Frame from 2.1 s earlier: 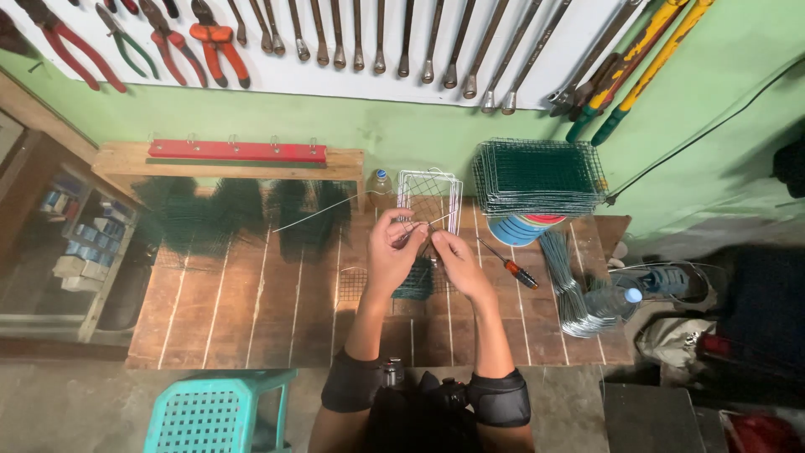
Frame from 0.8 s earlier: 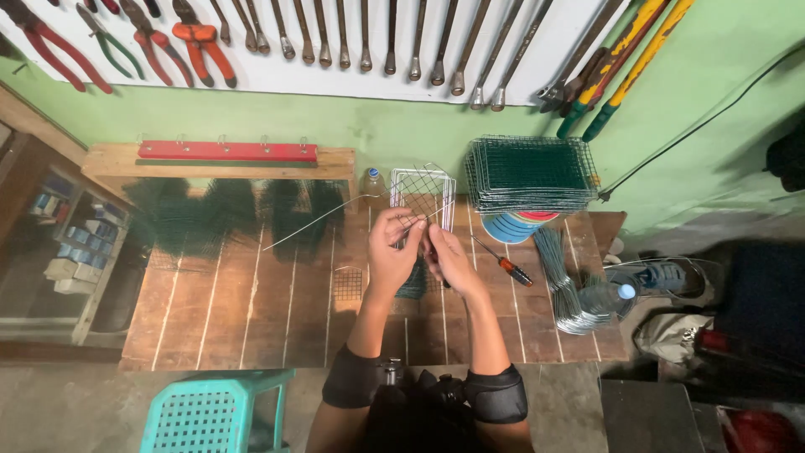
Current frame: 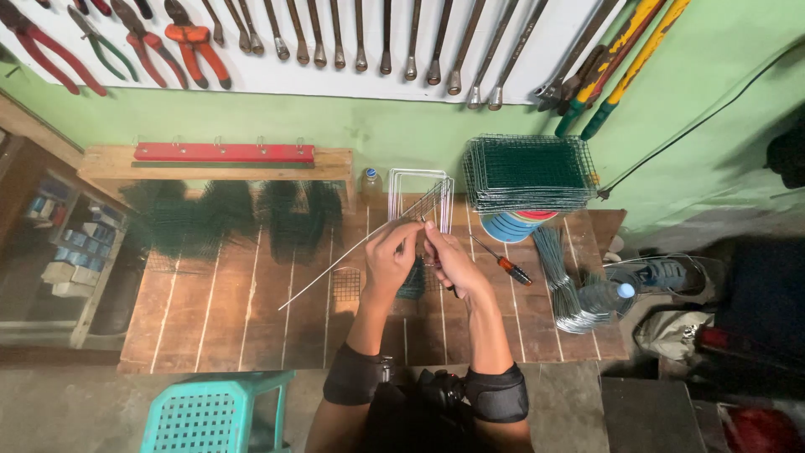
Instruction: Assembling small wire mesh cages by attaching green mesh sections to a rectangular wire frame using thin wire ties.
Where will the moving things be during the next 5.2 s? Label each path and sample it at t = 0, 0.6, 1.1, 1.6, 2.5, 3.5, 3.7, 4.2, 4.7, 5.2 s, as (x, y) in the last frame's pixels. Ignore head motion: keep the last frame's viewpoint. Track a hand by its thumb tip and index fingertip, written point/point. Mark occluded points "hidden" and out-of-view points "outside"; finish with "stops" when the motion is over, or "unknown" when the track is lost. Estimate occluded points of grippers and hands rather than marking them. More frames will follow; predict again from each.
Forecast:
bent wire frame with green mesh piece: (421, 209) (412, 214) (412, 218) (424, 208) (423, 204) (419, 231) (420, 230) (422, 227) (427, 213) (424, 206)
small red-handled pliers: (441, 268) (450, 237) (457, 235) (454, 233) (440, 240) (464, 241) (463, 242) (465, 249) (462, 247) (461, 234)
left hand: (414, 227)/(416, 222) (415, 237)/(413, 219) (428, 244)/(431, 226) (430, 238)/(423, 205) (426, 231)/(427, 214) (433, 252)/(439, 231) (435, 253)/(440, 231) (437, 251)/(441, 226) (429, 238)/(428, 218) (409, 243)/(407, 216)
right hand: (431, 222)/(433, 254) (428, 242)/(444, 232) (434, 253)/(448, 232) (433, 239)/(447, 230) (436, 237)/(430, 247) (452, 263)/(458, 235) (451, 264)/(461, 237) (448, 258)/(464, 248) (432, 252)/(456, 235) (449, 218)/(450, 233)

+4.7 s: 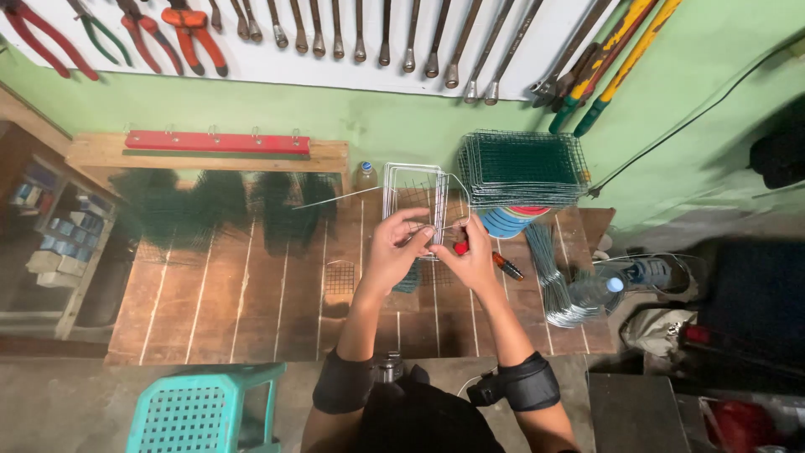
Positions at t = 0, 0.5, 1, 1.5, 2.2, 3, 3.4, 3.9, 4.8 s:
bent wire frame with green mesh piece: (428, 206) (425, 200) (409, 211) (397, 217) (379, 218) (374, 221) (373, 222) (385, 221) (374, 222)
small red-handled pliers: (462, 242) (461, 229) (437, 245) (423, 245) (414, 249) (408, 250) (406, 251) (414, 249) (402, 251)
left hand: (429, 231)/(429, 211) (409, 236)/(408, 208) (384, 241)/(386, 220) (371, 246)/(371, 232) (356, 236)/(334, 218) (348, 238)/(332, 230) (346, 238)/(325, 233) (368, 248)/(369, 227) (351, 240)/(342, 238)
right hand: (431, 246)/(455, 229) (449, 212)/(449, 228) (430, 224)/(427, 239) (412, 230)/(418, 248) (395, 235)/(412, 258) (391, 237)/(408, 260) (388, 237)/(406, 260) (403, 232)/(405, 253) (385, 238)/(401, 260)

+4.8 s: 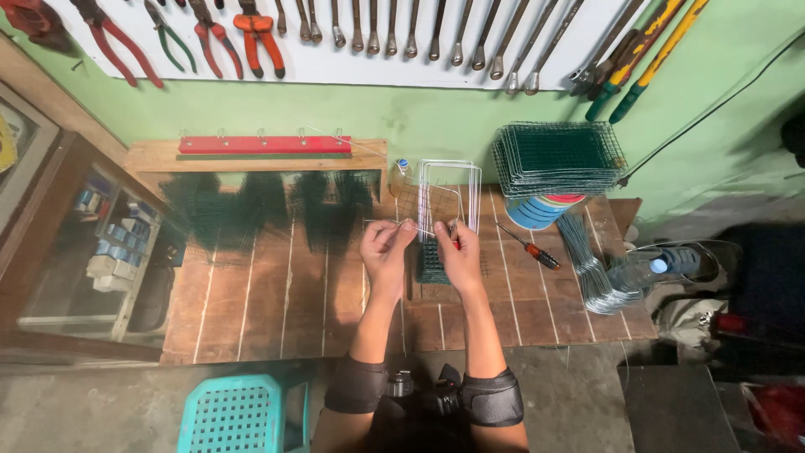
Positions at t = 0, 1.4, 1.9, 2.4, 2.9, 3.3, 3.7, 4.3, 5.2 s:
left hand: (408, 228)/(398, 227) (425, 247)/(424, 221) (420, 243)/(415, 219) (414, 238)/(411, 219) (424, 248)/(418, 217) (424, 251)/(417, 216) (422, 251)/(415, 217) (423, 244)/(412, 216) (416, 239)/(415, 216)
right hand: (438, 225)/(454, 245) (443, 229)/(454, 249) (439, 230)/(443, 245) stops

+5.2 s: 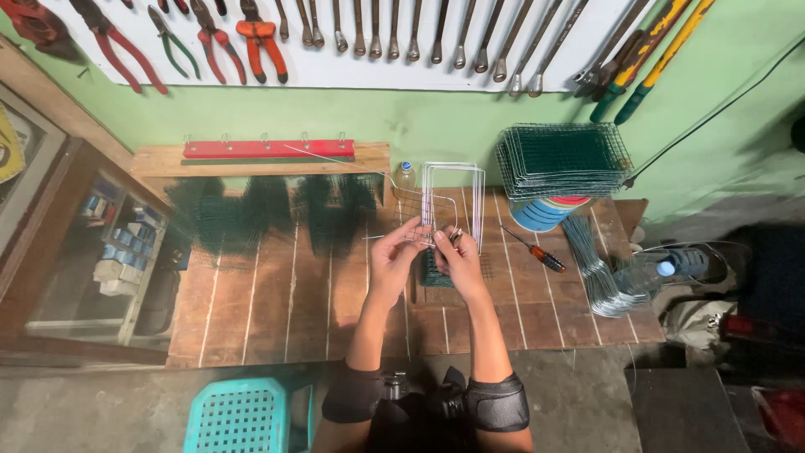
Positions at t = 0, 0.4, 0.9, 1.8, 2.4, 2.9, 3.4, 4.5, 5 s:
bent wire frame with green mesh piece: (424, 215) (420, 216) (422, 215) (429, 250) (431, 217) (431, 207) stops
small red-handled pliers: (454, 239) (450, 240) (451, 239) (471, 239) (479, 240) (482, 239) (479, 243) stops
left hand: (418, 240)/(418, 217) (413, 237)/(415, 219) (412, 237)/(417, 216) (414, 253)/(392, 203) (412, 236)/(390, 199) (422, 241)/(419, 218) (421, 235)/(415, 217) (414, 232)/(409, 219) (413, 232)/(409, 219)
right hand: (439, 234)/(444, 249) (434, 234)/(439, 249) (436, 234)/(439, 248) (462, 230)/(451, 231) (463, 229)/(455, 228) (466, 225)/(456, 222) (467, 229)/(459, 228) (458, 230)/(449, 228) (457, 229)/(448, 226)

